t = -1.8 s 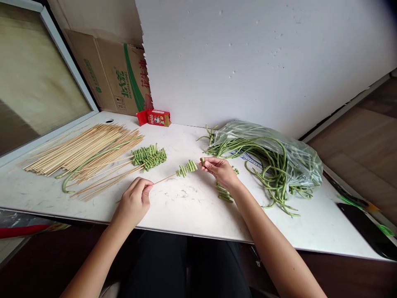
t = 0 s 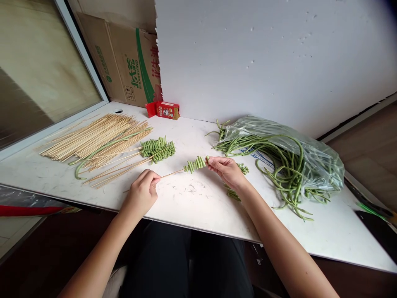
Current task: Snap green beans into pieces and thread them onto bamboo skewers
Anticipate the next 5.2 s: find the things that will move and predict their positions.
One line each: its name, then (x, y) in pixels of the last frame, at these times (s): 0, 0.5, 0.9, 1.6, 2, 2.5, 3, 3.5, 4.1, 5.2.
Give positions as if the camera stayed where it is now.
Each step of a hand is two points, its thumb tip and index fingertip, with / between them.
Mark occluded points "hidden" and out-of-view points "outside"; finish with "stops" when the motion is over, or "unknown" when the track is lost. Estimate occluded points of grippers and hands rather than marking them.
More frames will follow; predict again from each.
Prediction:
bamboo skewer loaded with green beans: (179, 171) (179, 172) (179, 170) (179, 172) (180, 171) (166, 162) (134, 149) (139, 148) (138, 149) (137, 151)
short green bean piece: (207, 161) (206, 163) (208, 161) (206, 163) (204, 163) (190, 151) hidden hidden hidden hidden
left hand: (153, 179)/(159, 183) (153, 179)/(158, 184) (154, 177)/(159, 182) (152, 181)/(158, 184) (152, 181)/(159, 184) (142, 172)/(146, 175) (105, 161)/(111, 161) (116, 154)/(122, 154) (116, 150)/(122, 150) (117, 154)/(119, 154)
right hand: (210, 162)/(208, 161) (208, 163)/(207, 164) (211, 160)/(209, 161) (207, 163)/(207, 164) (206, 162)/(205, 164) (218, 151)/(216, 163) (218, 151)/(216, 163) (216, 152)/(212, 161) (215, 153)/(212, 164) (217, 152)/(212, 161)

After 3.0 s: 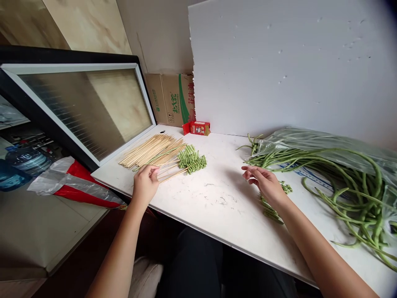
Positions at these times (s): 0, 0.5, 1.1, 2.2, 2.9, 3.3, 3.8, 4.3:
bamboo skewer loaded with green beans: (175, 161) (177, 161) (176, 162) (175, 163) (176, 156) (185, 169) (185, 178) (184, 178)
left hand: (156, 170)/(159, 170) (162, 165)/(166, 165) (162, 162)/(165, 162) (162, 165)/(163, 165) (160, 160)/(161, 161) (169, 178)/(170, 177) (175, 183)/(176, 185) (172, 184)/(173, 186)

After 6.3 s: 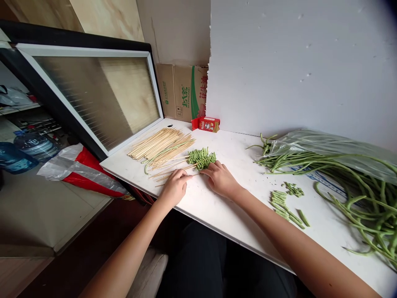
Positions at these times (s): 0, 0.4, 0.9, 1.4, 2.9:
left hand: (184, 181)/(195, 177) (184, 180)/(194, 177) (183, 179)/(190, 174) (153, 149)/(153, 149) (213, 184)/(212, 184)
right hand: (210, 177)/(200, 172) (218, 172)/(209, 166) (232, 173)/(222, 169) (247, 166)/(241, 161) (252, 163)/(245, 163)

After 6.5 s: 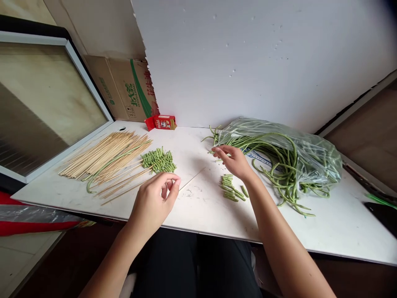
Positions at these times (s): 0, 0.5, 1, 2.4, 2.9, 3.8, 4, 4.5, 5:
bamboo skewer: (183, 187) (185, 185) (187, 187) (197, 199) (190, 183) (198, 194) stops
short green bean piece: (244, 191) (246, 192) (239, 185) (241, 187) (242, 184) (240, 184) stops
left hand: (177, 184)/(178, 183) (176, 190)/(177, 194) (178, 190)/(179, 194) (185, 205)/(188, 203) (185, 190)/(184, 194) (188, 198)/(189, 199) stops
right hand: (215, 148)/(211, 152) (247, 191)/(250, 194) (240, 186)/(240, 188) (243, 188)/(237, 188) (244, 186)/(238, 186) (242, 187)/(236, 187) (242, 187)/(235, 187) (241, 188)/(235, 187) (239, 189)/(235, 189)

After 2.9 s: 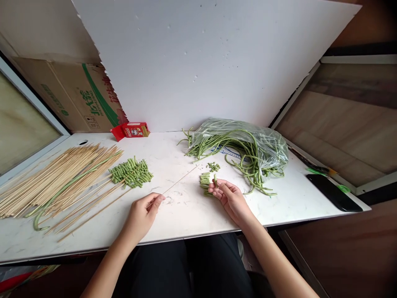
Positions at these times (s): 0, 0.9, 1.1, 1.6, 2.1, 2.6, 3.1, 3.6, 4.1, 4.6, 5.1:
bamboo skewer: (169, 189) (178, 198) (178, 198) (178, 198) (179, 199) (177, 200) (177, 201) (177, 200) (177, 201) (176, 201) (177, 196)
short green bean piece: (215, 180) (213, 180) (213, 180) (213, 180) (212, 182) (210, 184) (210, 184) (209, 185) (208, 186) (207, 186) (213, 182)
left hand: (163, 197)/(163, 201) (167, 205)/(169, 205) (168, 204)/(169, 205) (168, 204)/(169, 205) (167, 205)/(170, 205) (167, 206)/(170, 205) (166, 207)/(169, 208) (165, 206)/(169, 208) (164, 207)/(169, 208) (164, 206)/(169, 208) (163, 203)/(166, 202)
right hand: (218, 181)/(214, 182) (217, 182)/(212, 183) (216, 182)/(211, 183) (215, 183)/(211, 184) (214, 185)/(212, 185) (212, 186)/(210, 187) (211, 187)/(209, 187) (210, 189)/(208, 188) (210, 190)/(208, 188) (209, 189)/(207, 189) (213, 186)/(213, 183)

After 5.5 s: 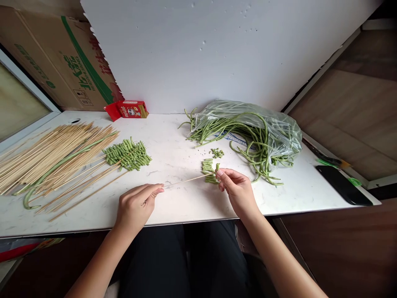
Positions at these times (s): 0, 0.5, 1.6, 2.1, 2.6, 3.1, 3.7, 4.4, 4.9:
bamboo skewer: (179, 183) (177, 182) (181, 187) (184, 188) (184, 190) (184, 189) (170, 185) (171, 187) (177, 186)
short green bean piece: (217, 169) (215, 170) (207, 177) (202, 179) (199, 182) (199, 181) (190, 174) (192, 176) (194, 178)
left hand: (156, 189)/(163, 189) (145, 191)/(160, 188) (159, 195)/(168, 195) (158, 198)/(171, 198) (157, 197)/(171, 197) (163, 195)/(171, 196) (161, 190)/(166, 190) (163, 191)/(167, 192) (165, 192)/(168, 194)
right hand: (217, 172)/(216, 174) (215, 174)/(213, 176) (206, 180)/(206, 185) (202, 183)/(203, 190) (199, 186)/(201, 190) (200, 183)/(200, 189) (224, 170)/(223, 169) (225, 170)/(223, 171) (224, 171)/(219, 171)

